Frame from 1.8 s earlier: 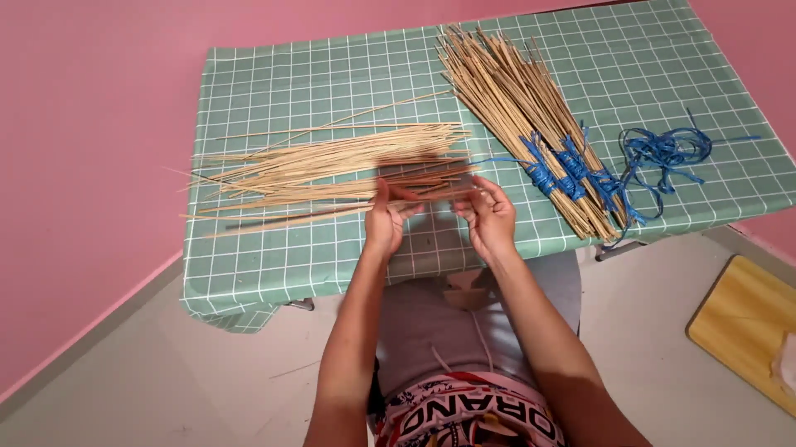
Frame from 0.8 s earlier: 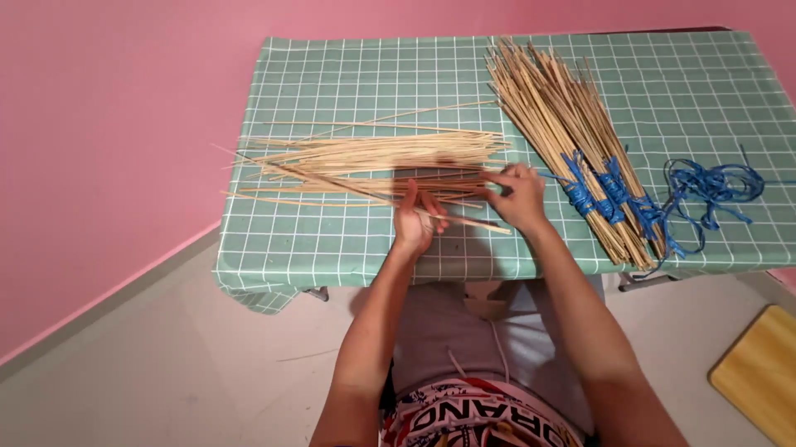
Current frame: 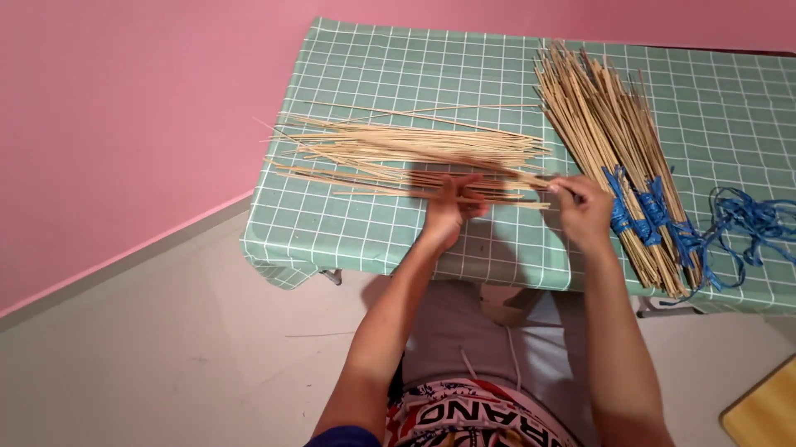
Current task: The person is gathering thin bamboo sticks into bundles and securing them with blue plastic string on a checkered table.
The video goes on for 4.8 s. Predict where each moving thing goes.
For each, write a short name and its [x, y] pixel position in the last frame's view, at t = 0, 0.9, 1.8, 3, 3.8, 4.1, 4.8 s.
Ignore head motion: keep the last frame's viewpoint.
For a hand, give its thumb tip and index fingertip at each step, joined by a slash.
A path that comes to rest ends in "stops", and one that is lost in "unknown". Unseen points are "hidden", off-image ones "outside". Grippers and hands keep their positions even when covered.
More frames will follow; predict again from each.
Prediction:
left hand: [444, 175]/[479, 176] [458, 177]/[480, 192] [458, 180]/[474, 194] [457, 181]/[474, 197] [438, 177]/[464, 199] [438, 176]/[464, 199] [454, 175]/[481, 179]
right hand: [548, 185]/[548, 183] [546, 222]/[588, 192] [550, 207]/[563, 201] [540, 211]/[545, 208] [514, 199]/[522, 179] [510, 189]/[512, 186] [574, 179]/[576, 178]

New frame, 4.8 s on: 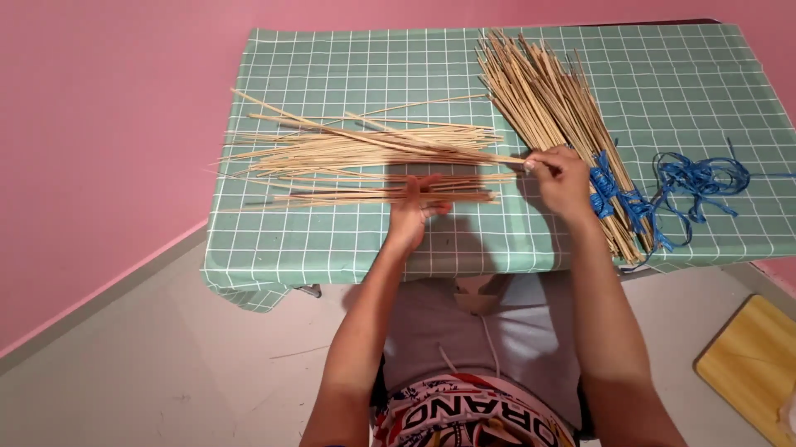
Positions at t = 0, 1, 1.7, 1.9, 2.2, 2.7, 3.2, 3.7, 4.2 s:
left hand: [409, 175]/[438, 175] [411, 177]/[431, 184] [417, 178]/[433, 187] [423, 182]/[431, 184] [420, 185]/[435, 193] [418, 185]/[433, 196] [418, 179]/[437, 184] [421, 178]/[437, 178] [410, 179]/[427, 185]
right hand: [526, 164]/[527, 162] [524, 210]/[567, 179] [502, 199]/[497, 192] [504, 200]/[513, 178] [502, 198]/[499, 184] [472, 191]/[481, 180] [497, 165]/[496, 166] [500, 187]/[492, 185] [519, 208]/[554, 177]

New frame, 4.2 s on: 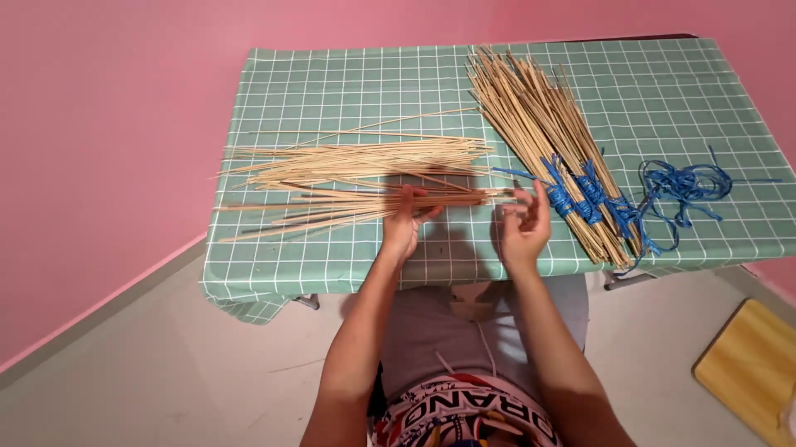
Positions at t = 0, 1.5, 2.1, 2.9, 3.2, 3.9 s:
right hand: [509, 213]/[541, 182] [476, 191]/[474, 187] [501, 187]/[492, 182] [500, 204]/[532, 173] [487, 216]/[507, 180] [489, 212]/[507, 186]

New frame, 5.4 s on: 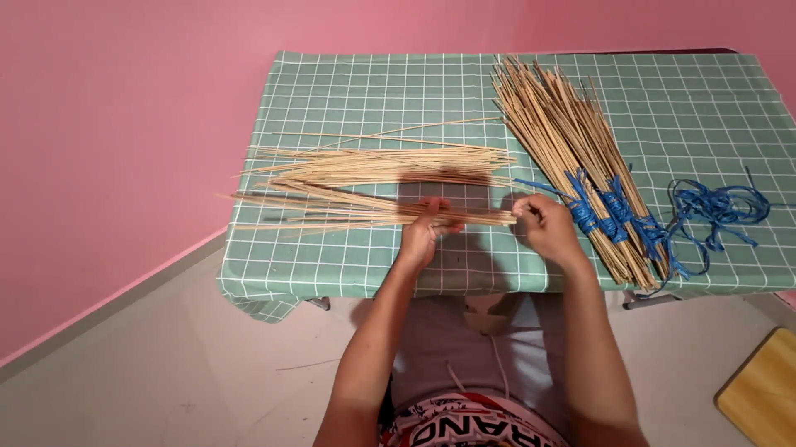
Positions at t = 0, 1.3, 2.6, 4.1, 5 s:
right hand: [519, 212]/[512, 209] [496, 190]/[493, 179] [519, 215]/[510, 205] [521, 228]/[563, 200] [511, 230]/[535, 203]

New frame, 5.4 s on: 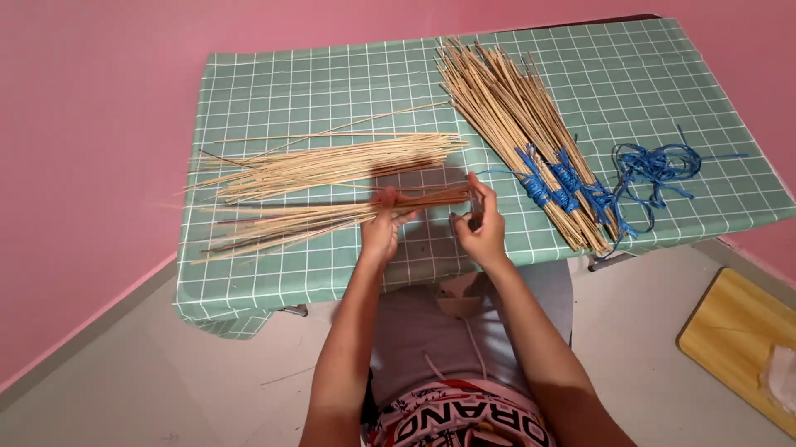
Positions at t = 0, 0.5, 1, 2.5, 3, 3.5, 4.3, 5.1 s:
right hand: [460, 218]/[473, 178] [470, 199]/[475, 186] [472, 199]/[477, 190] [444, 163]/[439, 153] [483, 154]/[478, 154] [464, 190]/[460, 183] [487, 190]/[486, 175] [477, 196]/[484, 179]

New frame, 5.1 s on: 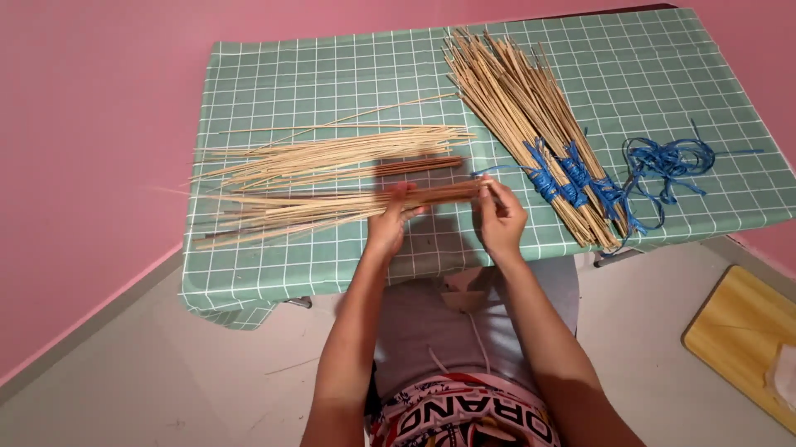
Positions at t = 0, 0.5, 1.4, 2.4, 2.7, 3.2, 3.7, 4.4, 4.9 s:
right hand: [483, 189]/[491, 172] [481, 190]/[485, 181] [495, 164]/[451, 158] [492, 165]/[477, 162] [472, 157]/[459, 147] [459, 160]/[456, 160] [497, 166]/[494, 160] [478, 186]/[470, 180] [496, 194]/[523, 160]

